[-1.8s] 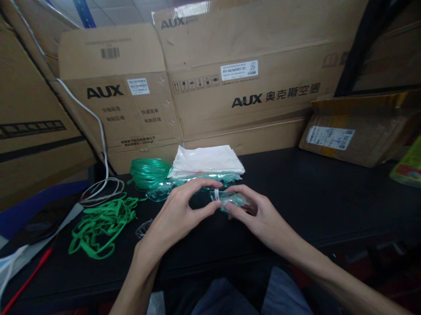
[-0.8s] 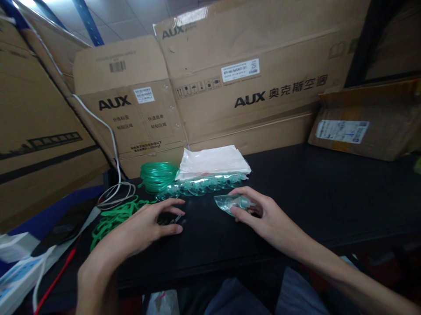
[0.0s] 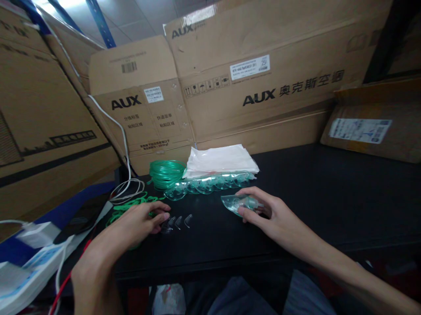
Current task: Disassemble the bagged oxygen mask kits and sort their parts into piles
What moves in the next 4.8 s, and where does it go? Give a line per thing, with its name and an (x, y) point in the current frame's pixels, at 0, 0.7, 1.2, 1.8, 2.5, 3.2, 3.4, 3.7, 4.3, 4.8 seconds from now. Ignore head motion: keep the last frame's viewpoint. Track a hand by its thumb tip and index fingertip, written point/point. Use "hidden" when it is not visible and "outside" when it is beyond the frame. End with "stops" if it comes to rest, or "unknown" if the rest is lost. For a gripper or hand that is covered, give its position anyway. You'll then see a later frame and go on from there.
clear green oxygen mask: (239, 204) (238, 205) (238, 205) (238, 205) (237, 206) (283, 154) (259, 161) (257, 167) (252, 172) (252, 175)
small metal nose clip: (188, 220) (187, 217) (187, 217) (190, 215) (184, 215) (189, 211) hidden hidden hidden hidden
left hand: (173, 214)/(171, 211) (192, 222)/(188, 207) (184, 221)/(185, 212) (192, 217)/(194, 210) (186, 211)/(182, 208) (189, 190)/(192, 191) (228, 184)/(231, 183) (240, 179)/(238, 171) (239, 182)/(239, 174) (238, 182)/(238, 175)
right hand: (237, 208)/(234, 198) (237, 209)/(235, 200) (237, 210)/(234, 201) (237, 210)/(234, 202) (237, 212)/(234, 203) (277, 160)/(279, 146) (260, 167)/(259, 157) (256, 173)/(255, 162) (256, 179)/(251, 168) (255, 182)/(246, 167)

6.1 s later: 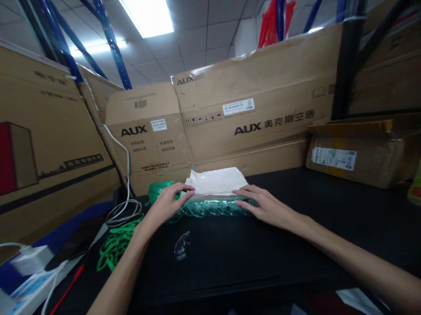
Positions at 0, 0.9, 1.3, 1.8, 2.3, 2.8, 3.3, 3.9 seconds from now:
bunch of clear green oxygen masks: (209, 208) (206, 212) (194, 216) (183, 217) (183, 217) (188, 217) stops
left hand: (194, 191)/(195, 192) (205, 211)/(207, 201) (179, 193)/(181, 193) (171, 215)/(175, 206) (175, 218)/(178, 208) (178, 216)/(180, 205) (176, 215)/(181, 206) (175, 217)/(179, 208)
right hand: (236, 204)/(230, 194) (235, 216)/(229, 204) (215, 232)/(208, 217) (193, 228)/(191, 218) (189, 225)/(188, 207) (195, 227)/(192, 211) stops

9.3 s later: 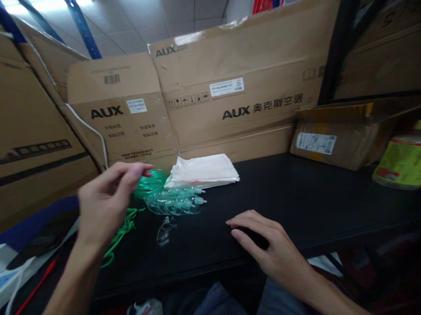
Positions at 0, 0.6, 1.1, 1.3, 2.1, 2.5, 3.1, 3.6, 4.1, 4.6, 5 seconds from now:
clear green oxygen mask: hidden hidden hidden hidden hidden hidden hidden hidden (191, 195) (195, 190) (212, 229)
right hand: (234, 232)/(226, 228) (199, 209)/(197, 213) (186, 197)/(183, 198) (186, 196)/(184, 199) (187, 198)/(185, 200) (191, 189)/(189, 191) (195, 188)/(192, 185) (189, 211)/(184, 196) (191, 205)/(189, 197) (192, 191)/(193, 191) (209, 233)/(205, 227)

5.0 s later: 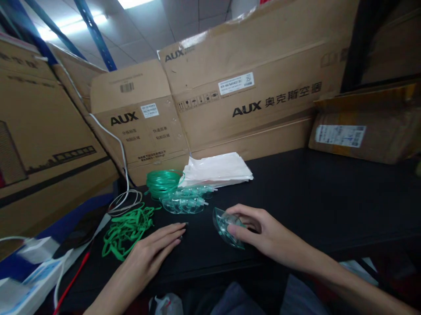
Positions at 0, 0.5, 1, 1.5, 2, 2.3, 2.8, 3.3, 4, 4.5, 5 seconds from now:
clear green oxygen mask: (228, 227) (230, 229) (230, 230) (230, 227) (235, 221) (234, 224) (236, 230) (236, 234) (236, 238) stops
small metal nose clip: hidden hidden hidden hidden (203, 228) (209, 218) (219, 227) (217, 230) (216, 232) stops
left hand: (176, 245)/(187, 232) (181, 234)/(185, 226) (183, 225)/(184, 226) (201, 228)/(206, 228) (197, 235)/(202, 241) (205, 226)/(210, 228) (217, 237)/(220, 226) (217, 237)/(222, 226) (218, 237)/(222, 228) (218, 238)/(222, 228) (219, 239)/(222, 232)
right hand: (226, 232)/(222, 226) (227, 234)/(222, 224) (228, 235)/(222, 227) (228, 232)/(222, 219) (232, 225)/(226, 218) (231, 232)/(225, 223) (229, 238)/(221, 227) (228, 244)/(222, 235) (229, 246)/(221, 237) (230, 250)/(221, 240) (231, 253)/(222, 237)

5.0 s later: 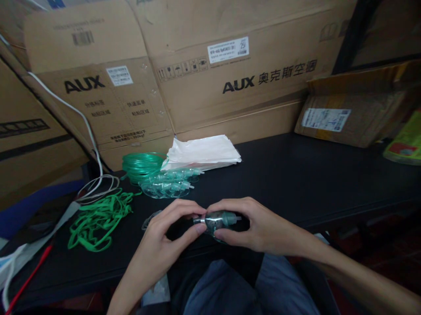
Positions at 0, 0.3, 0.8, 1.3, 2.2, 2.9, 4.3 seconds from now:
clear green oxygen mask: (218, 221) (218, 223) (217, 222) (207, 207) (198, 213) (194, 220) (198, 222)
small metal nose clip: (201, 220) (202, 219) (201, 221) (196, 201) (189, 208) (186, 211) (189, 214)
left hand: (203, 224)/(206, 216) (203, 223)/(208, 215) (200, 224)/(204, 216) (194, 208)/(186, 211) (185, 210)/(188, 214) (181, 212)/(184, 223) (187, 214)/(187, 224)
right hand: (215, 237)/(206, 221) (215, 243)/(213, 220) (215, 242)/(210, 219) (203, 226)/(200, 202) (191, 221)/(191, 200) (196, 209)/(191, 213) (195, 214)/(195, 215)

